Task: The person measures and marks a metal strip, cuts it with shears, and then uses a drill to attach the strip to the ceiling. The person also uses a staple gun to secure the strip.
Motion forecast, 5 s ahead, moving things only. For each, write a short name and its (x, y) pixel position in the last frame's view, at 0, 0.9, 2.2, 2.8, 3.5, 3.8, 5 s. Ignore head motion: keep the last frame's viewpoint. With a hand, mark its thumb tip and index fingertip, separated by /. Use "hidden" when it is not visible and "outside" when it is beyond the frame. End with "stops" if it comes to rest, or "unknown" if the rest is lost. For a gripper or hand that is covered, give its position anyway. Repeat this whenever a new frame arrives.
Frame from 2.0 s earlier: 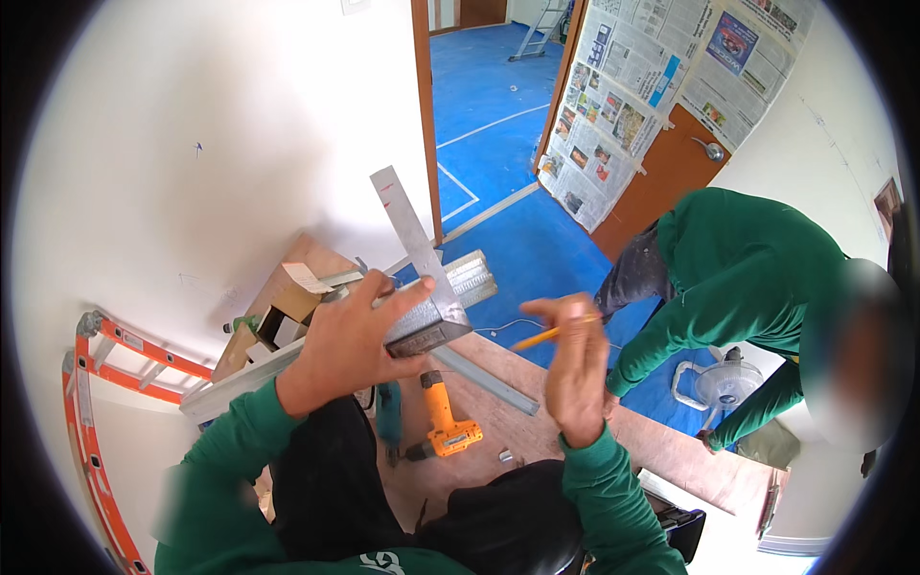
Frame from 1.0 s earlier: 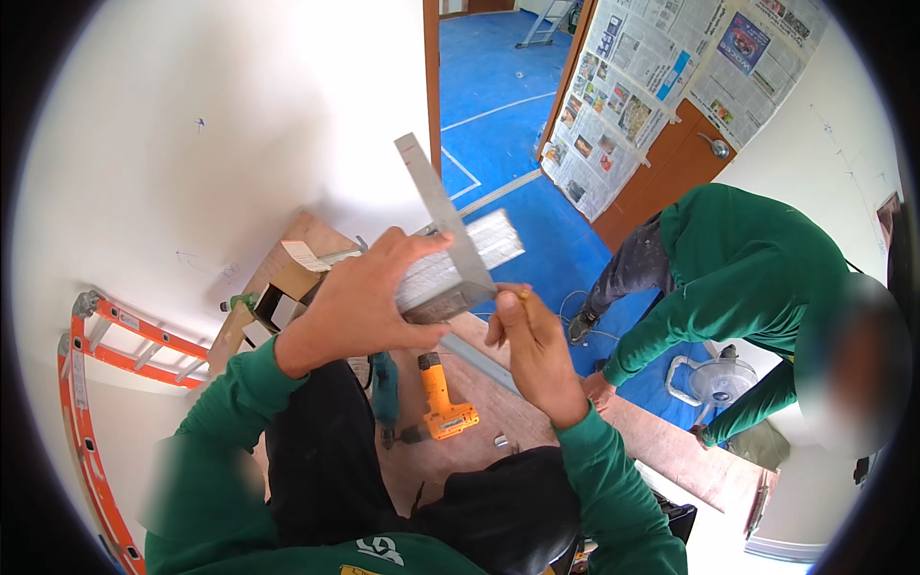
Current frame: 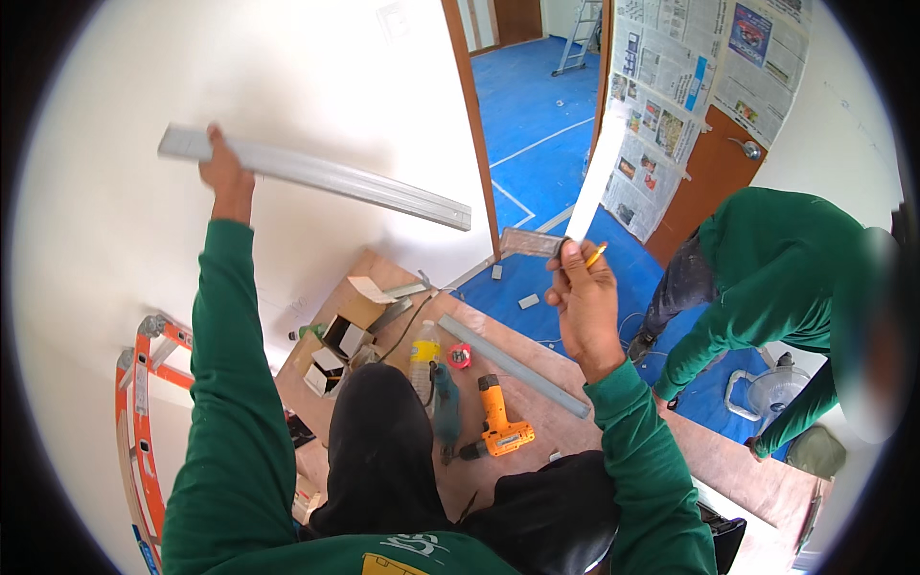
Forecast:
long silver metal channel strip: (328, 177) (400, 342) (356, 362) stops
steel try square: (586, 206) (483, 261) (479, 242) (481, 237) (478, 249) stops
yellow pencil: (592, 259) (533, 290) (538, 285) (534, 289) (533, 293) stops
left hand: (214, 124)/(214, 136) (284, 398)/(302, 395) (493, 334)/(460, 260) (485, 336)/(491, 270) (490, 329)/(490, 264) (490, 330)/(490, 265) (483, 326)/(481, 267)
right hand: (571, 241)/(559, 252) (507, 290)/(508, 297) (512, 283)/(511, 280) (508, 288)/(511, 278) (506, 290)/(509, 298) (504, 291)/(509, 298) (498, 291)/(501, 288)

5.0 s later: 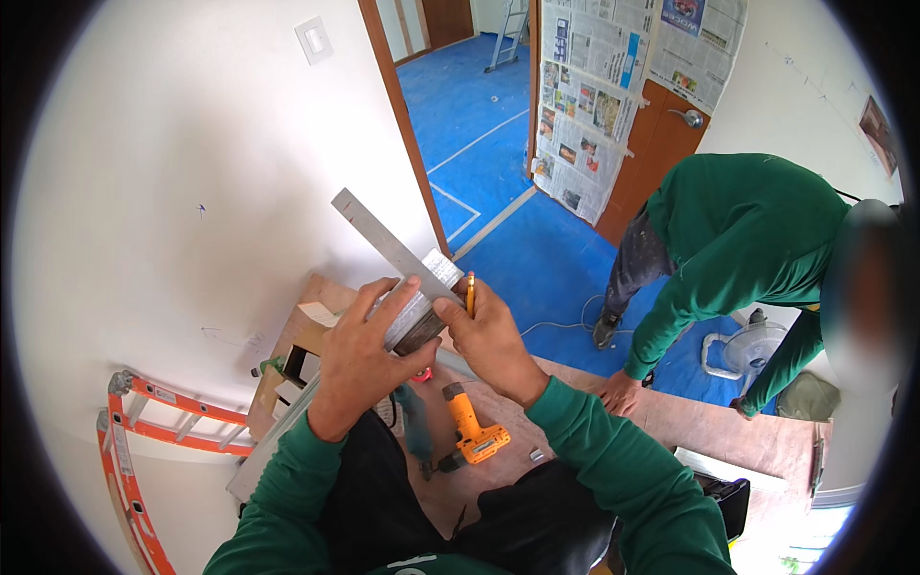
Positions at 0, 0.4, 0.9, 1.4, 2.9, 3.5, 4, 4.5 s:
long silver metal channel strip: (312, 392) (302, 395) (296, 399) (294, 403) (304, 362) (363, 344) (334, 347) (340, 339)
steel try square: (407, 263) (399, 270) (388, 269) (393, 275) (582, 380) (603, 423) (594, 420) (594, 420)
yellow pencil: (470, 296) (458, 301) (527, 258) (458, 288) (615, 409) (586, 434) (567, 450) (567, 450)
yellow and black tin snips: hidden hidden hidden hidden hidden (565, 494) (590, 464) (620, 422)
left hand: (429, 340)/(416, 280) (421, 342)/(403, 280) (416, 347)/(394, 282) (416, 354)/(399, 289) (401, 354)/(394, 306) (381, 340)/(390, 293) (442, 339)/(433, 301) (471, 307)/(453, 287)
right hand: (439, 301)/(444, 297) (428, 306)/(434, 306) (503, 246)/(486, 272) (439, 298)/(432, 271) (605, 408)/(597, 414) (600, 445)/(605, 445) (578, 524)/(592, 502) (598, 451)/(612, 435)

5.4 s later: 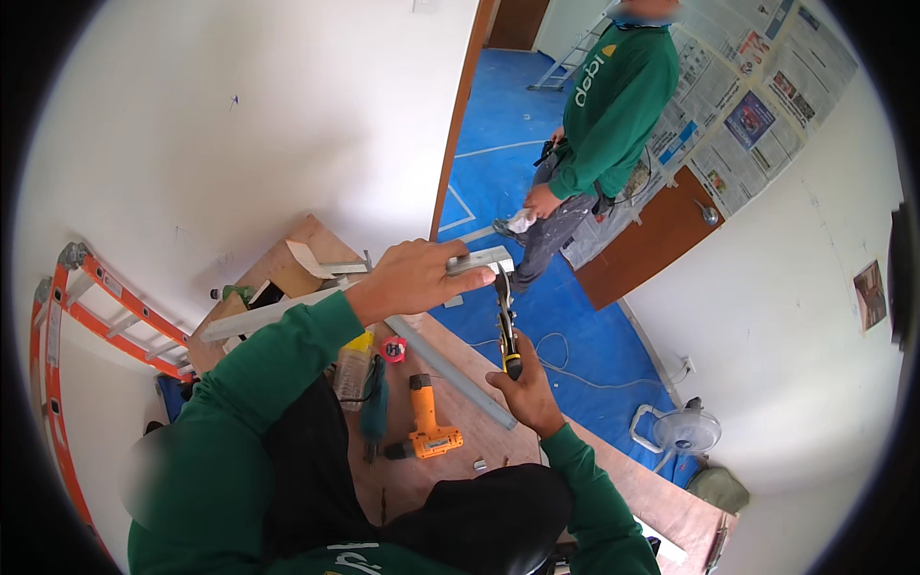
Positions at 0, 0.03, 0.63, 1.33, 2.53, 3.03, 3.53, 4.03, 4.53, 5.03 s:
long silver metal channel strip: (331, 295) (329, 296) (322, 301) (319, 291) (396, 187) (458, 85) (472, 111) (474, 104) (501, 113) (536, 117)
yellow and black tin snips: (507, 333) (506, 333) (510, 329) (515, 323) (530, 386) (510, 365) (494, 356) (498, 357) (496, 353) (496, 366)
left hand: (491, 278)/(456, 268) (492, 278)/(456, 268) (501, 274)/(460, 264) (508, 291)/(467, 271) (428, 197)/(429, 206) (474, 44)/(477, 69) (477, 83)/(490, 99) (482, 91)/(494, 109) (521, 128)/(515, 120) (537, 180)/(532, 150)
right hand: (489, 378)/(509, 332) (489, 377)/(510, 331) (493, 368)/(512, 327) (494, 359)/(507, 347) (530, 434)/(531, 390) (507, 430)/(510, 369) (488, 425)/(490, 363) (490, 415)/(493, 365) (495, 397)/(507, 377) (490, 418)/(488, 395)

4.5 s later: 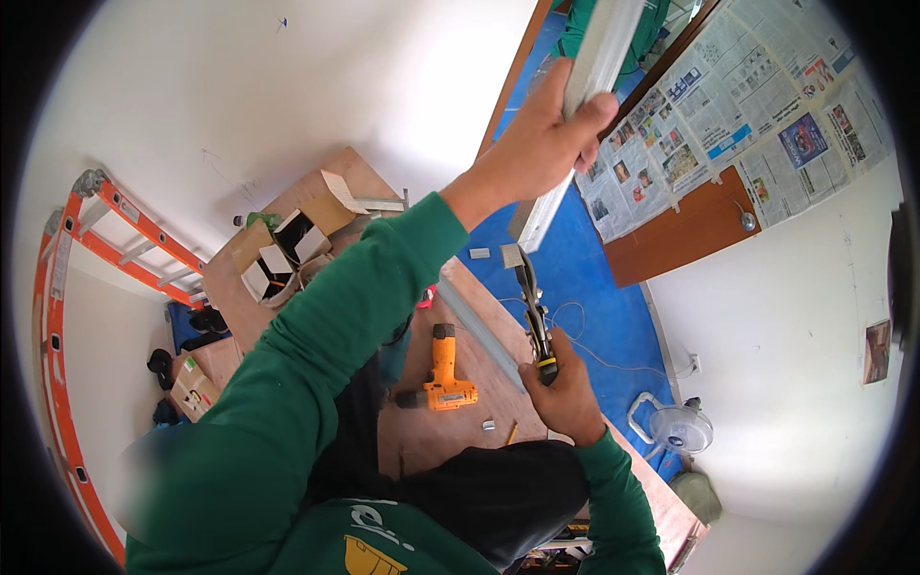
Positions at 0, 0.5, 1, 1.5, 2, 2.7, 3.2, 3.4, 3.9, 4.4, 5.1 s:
long silver metal channel strip: (592, 79) (631, 92) (557, 62) (581, 129) (606, 201) (611, 215) (601, 207) (606, 142) (524, 27) (517, 19) (529, 36)
yellow and black tin snips: (536, 322) (535, 335) (600, 325) (528, 344) (518, 357) (515, 359) (517, 354) (532, 352) (552, 322) (556, 304) (556, 306)
left hand: (618, 100)/(601, 89) (626, 156)/(618, 123) (567, 71)/(568, 83) (580, 158)/(578, 173) (608, 213)/(612, 232) (608, 235)/(613, 245) (600, 248)/(593, 237) (613, 196)/(603, 171) (597, 48)/(546, 28) (597, 68)/(537, 41) (599, 77)/(551, 58)
right hand: (526, 366)/(541, 347) (520, 388)/(519, 363) (565, 360)/(573, 323) (519, 393)/(531, 335) (511, 401)/(520, 338) (512, 396)/(521, 345) (515, 391)/(525, 356) (522, 387)/(538, 335) (519, 370)/(546, 314) (523, 352)/(551, 302) (526, 353)/(553, 309)

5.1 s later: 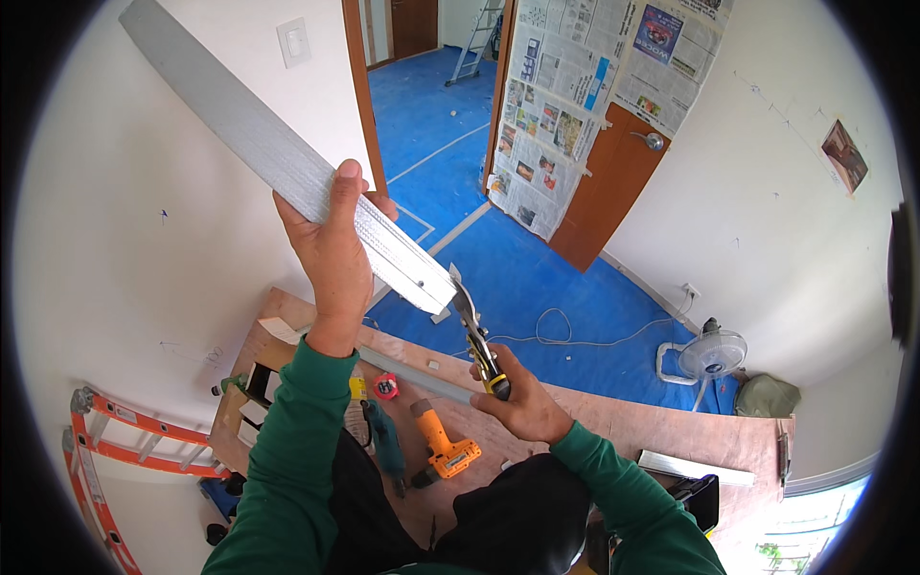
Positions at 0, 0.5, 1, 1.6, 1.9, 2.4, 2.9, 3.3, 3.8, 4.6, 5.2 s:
long silver metal channel strip: (287, 165) (297, 167) (313, 163) (474, 160) (428, 133) (399, 144) (484, 242) (431, 237) (288, 296) (295, 295) (297, 301)
yellow and black tin snips: (480, 346) (482, 347) (488, 346) (525, 320) (487, 295) (501, 273) (551, 232) (432, 337) (466, 273) (470, 286) (464, 285)
left hand: (352, 159)/(324, 162) (358, 161)/(334, 165) (371, 165)/(339, 163) (482, 257)/(461, 223) (459, 230)/(444, 214) (416, 247)/(418, 217) (453, 318)/(446, 226) (485, 207)/(429, 143) (388, 221)/(364, 180) (409, 243)/(387, 220) (419, 241)/(383, 244)
right hand: (473, 400)/(481, 349) (476, 399)/(481, 355) (496, 381)/(503, 361) (495, 338)/(498, 339) (460, 323)/(469, 315) (477, 292)/(490, 280) (504, 220)/(511, 211) (419, 279)/(429, 257) (445, 324)/(461, 280) (451, 330)/(474, 284) (447, 331)/(471, 279)

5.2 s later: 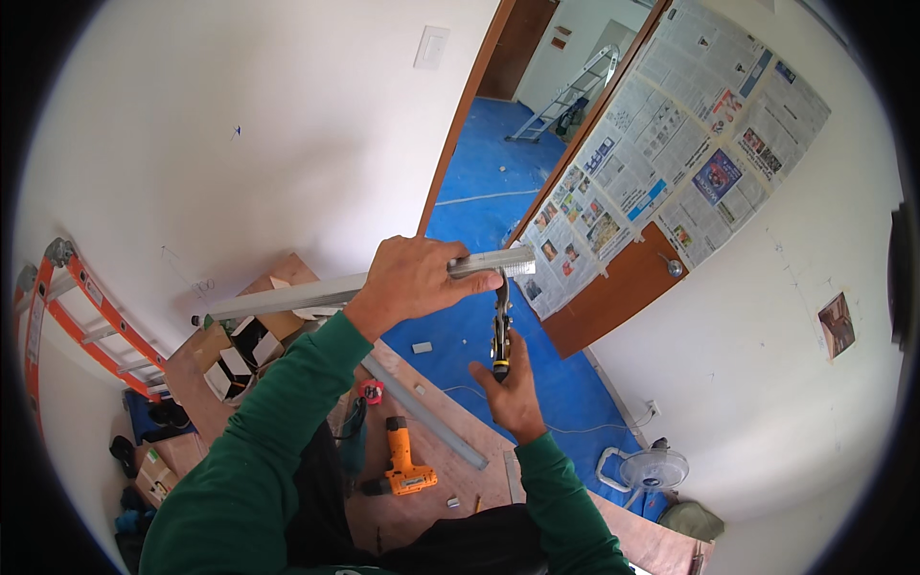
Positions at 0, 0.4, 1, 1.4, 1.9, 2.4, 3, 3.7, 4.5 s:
long silver metal channel strip: (356, 285) (354, 281) (352, 280) (349, 302) (353, 299) (366, 303) (368, 303) (359, 312) (336, 318)
yellow and black tin snips: (500, 333) (500, 333) (499, 335) (507, 343) (511, 341) (524, 350) (524, 350) (514, 351) (465, 486)
left hand: (496, 285)/(451, 271) (492, 288)/(443, 270) (490, 294)/(441, 270) (487, 318)/(482, 264) (503, 313)/(500, 267) (515, 341)/(511, 286) (513, 340)/(507, 291) (497, 330)/(492, 293) (459, 371)/(459, 317)
right hand: (472, 366)/(505, 330) (471, 366)/(504, 330) (475, 369)/(493, 351) (479, 373)/(496, 349) (481, 373)/(513, 331) (493, 369)/(526, 327) (499, 370)/(527, 326) (496, 374)/(509, 364) (452, 506)/(482, 496)

